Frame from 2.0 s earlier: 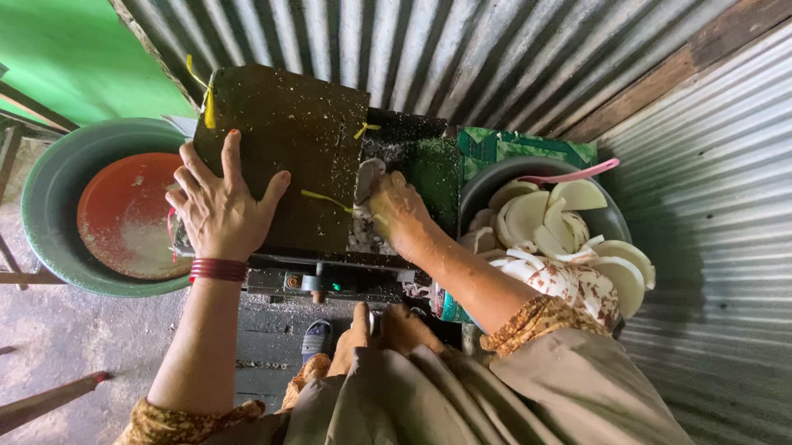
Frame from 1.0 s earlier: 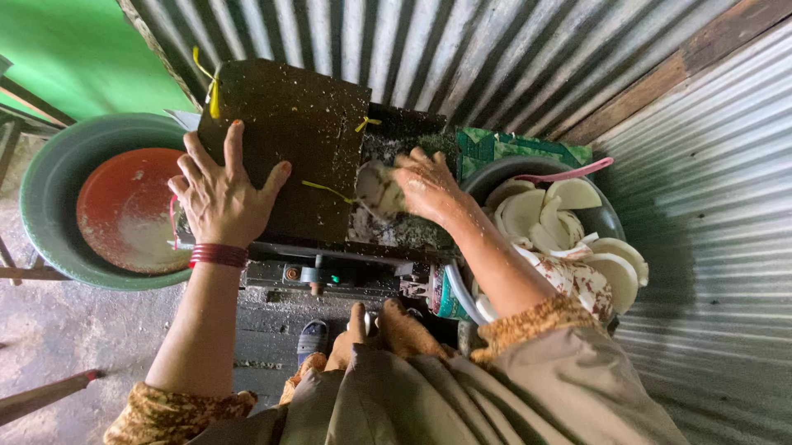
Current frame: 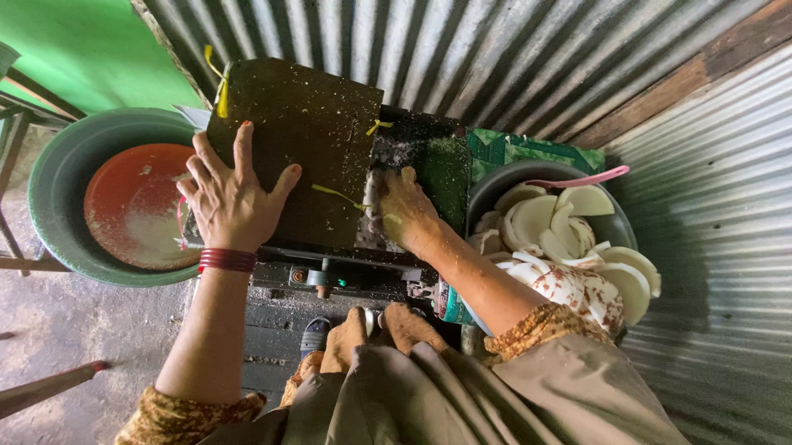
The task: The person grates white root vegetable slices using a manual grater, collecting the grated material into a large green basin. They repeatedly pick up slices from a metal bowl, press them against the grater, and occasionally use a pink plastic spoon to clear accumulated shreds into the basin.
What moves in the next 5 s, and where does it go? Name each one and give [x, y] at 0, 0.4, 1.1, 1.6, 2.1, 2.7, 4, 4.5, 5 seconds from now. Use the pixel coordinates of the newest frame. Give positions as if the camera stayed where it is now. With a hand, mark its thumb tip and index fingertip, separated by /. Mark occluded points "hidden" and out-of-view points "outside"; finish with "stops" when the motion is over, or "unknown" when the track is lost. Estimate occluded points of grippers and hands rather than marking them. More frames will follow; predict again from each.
right hand: [381, 217]/[382, 188] [420, 204]/[406, 192] [382, 204]/[372, 197] [405, 209]/[404, 192] [391, 198]/[385, 200] [395, 201]/[392, 202] [400, 207]/[396, 193] [388, 218]/[390, 211] [384, 218]/[381, 215]

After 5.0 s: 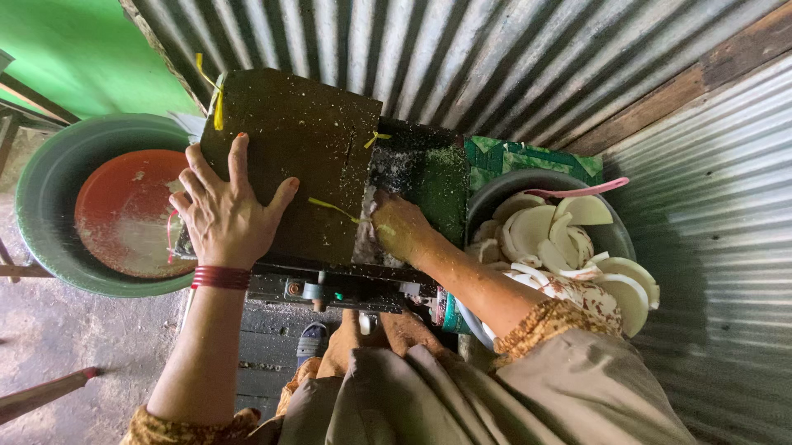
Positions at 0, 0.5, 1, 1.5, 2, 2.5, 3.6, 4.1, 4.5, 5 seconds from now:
white coconut wedge: [584, 210] [584, 210] [584, 210] [584, 210] [572, 212] [592, 212] [375, 192] [381, 192] [379, 197] [380, 203]
right hand: [381, 227]/[378, 223] [390, 229]/[380, 221] [386, 232]/[390, 236] [376, 220]/[375, 220] [573, 219]/[596, 190] [609, 219]/[615, 197] [398, 223]/[390, 182] [403, 211]/[402, 203] [379, 207]/[385, 193] [380, 223]/[388, 207]

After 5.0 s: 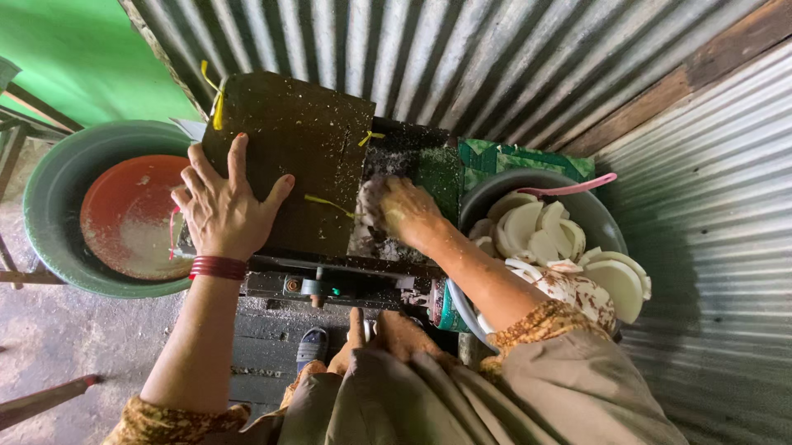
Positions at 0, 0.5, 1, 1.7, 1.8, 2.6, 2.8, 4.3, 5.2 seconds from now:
curved white coconut slice: hidden hidden hidden hidden hidden hidden hidden [539, 232] [378, 185]
right hand: [374, 218]/[382, 202] [381, 217]/[381, 209] [368, 209]/[369, 206] [396, 215]/[384, 196] [395, 213]/[385, 198] [391, 218]/[391, 210] [391, 213]/[391, 210] [545, 249]/[529, 227] [394, 203]/[396, 180]

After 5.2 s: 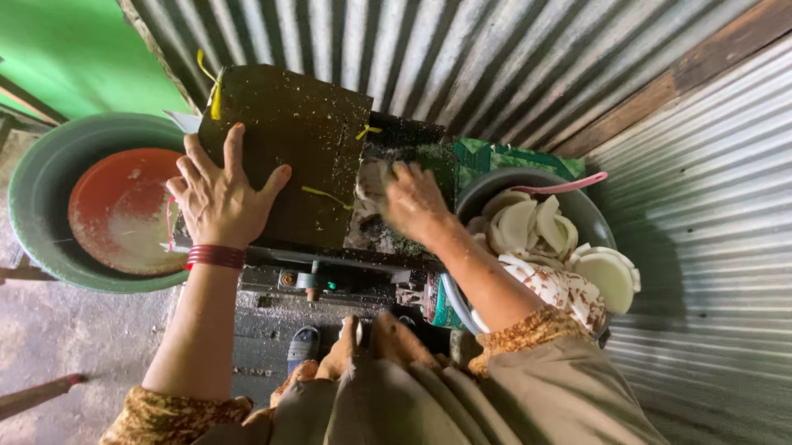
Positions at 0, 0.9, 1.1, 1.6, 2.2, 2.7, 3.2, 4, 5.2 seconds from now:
curved white coconut slice: [372, 180] [370, 179] [370, 179] [366, 185] [373, 191] [371, 191] [370, 193] stops
right hand: [389, 199]/[391, 176] [399, 194]/[391, 176] [394, 198]/[393, 180] [385, 200]/[380, 175] [397, 212]/[401, 196] [380, 215]/[391, 190] [386, 211]/[387, 188] [390, 201]/[383, 190] [383, 207]/[386, 202]

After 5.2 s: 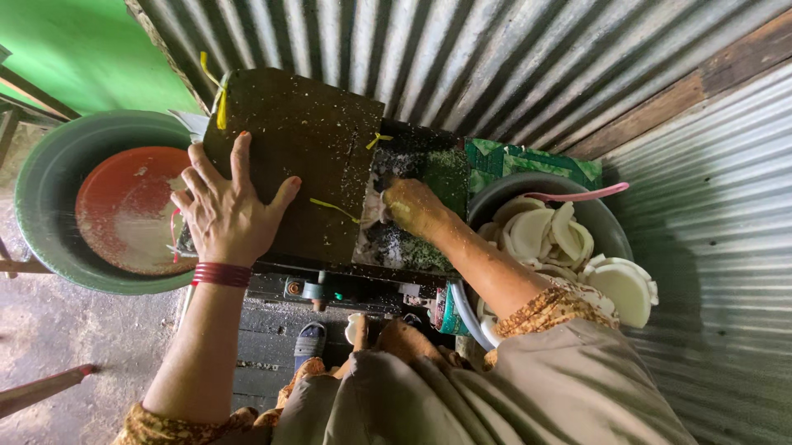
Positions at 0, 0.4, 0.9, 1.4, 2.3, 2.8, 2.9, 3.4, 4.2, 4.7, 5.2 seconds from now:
rounded white coconut slice: [531, 232] [531, 232] [531, 232] [531, 232] [528, 229] [459, 210] [423, 206] [382, 188] [381, 199] [377, 202] [375, 205]
right hand: [388, 215]/[392, 210] [385, 212]/[391, 214] [382, 206]/[378, 203] [525, 234]/[521, 218] [537, 226]/[540, 216] [471, 218]/[477, 172] [412, 204]/[416, 170] [396, 204]/[389, 187] [394, 214]/[383, 195] [386, 215]/[379, 197] [390, 212]/[389, 200]

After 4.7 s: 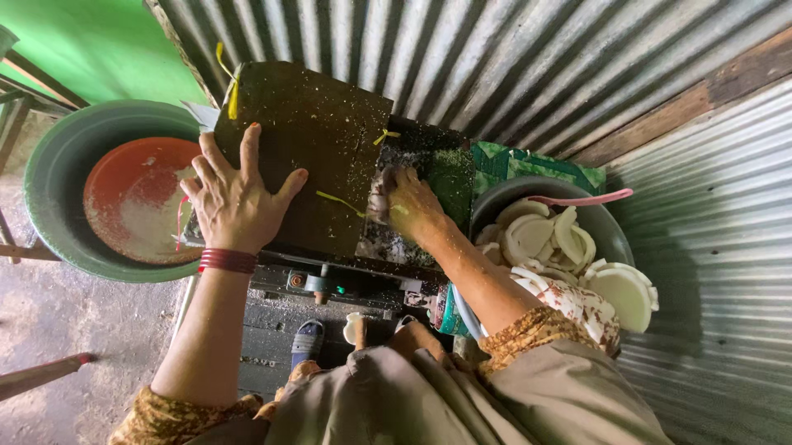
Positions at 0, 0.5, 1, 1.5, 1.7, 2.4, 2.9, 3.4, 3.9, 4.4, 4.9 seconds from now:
rounded white coconut slice: [381, 195] [380, 199] [377, 205] [380, 211] [378, 208] [377, 216] [371, 216] [384, 211] [382, 212] [381, 214] [383, 221]
dark brown grater cover with yellow ties: [299, 158] [299, 158] [299, 158] [299, 158] [299, 158] [299, 158] [299, 158] [299, 158] [300, 170] [302, 166] [301, 174]
left hand: [303, 176]/[249, 125] [301, 177]/[245, 128] [304, 180]/[249, 131] [302, 180]/[248, 130] [304, 179]/[249, 130] [302, 179]/[248, 131] [302, 178]/[247, 130] [300, 179]/[246, 131] [296, 187]/[223, 126] [296, 175]/[214, 123] [294, 171]/[208, 126]
right hand: [390, 210]/[383, 193] [393, 208]/[393, 196] [381, 220]/[382, 202] [372, 216]/[378, 223] [393, 214]/[388, 198] [393, 218]/[390, 209] [384, 223]/[381, 197] [406, 217]/[398, 199] [405, 228]/[400, 225] [395, 224]/[393, 222] [407, 219]/[404, 209]

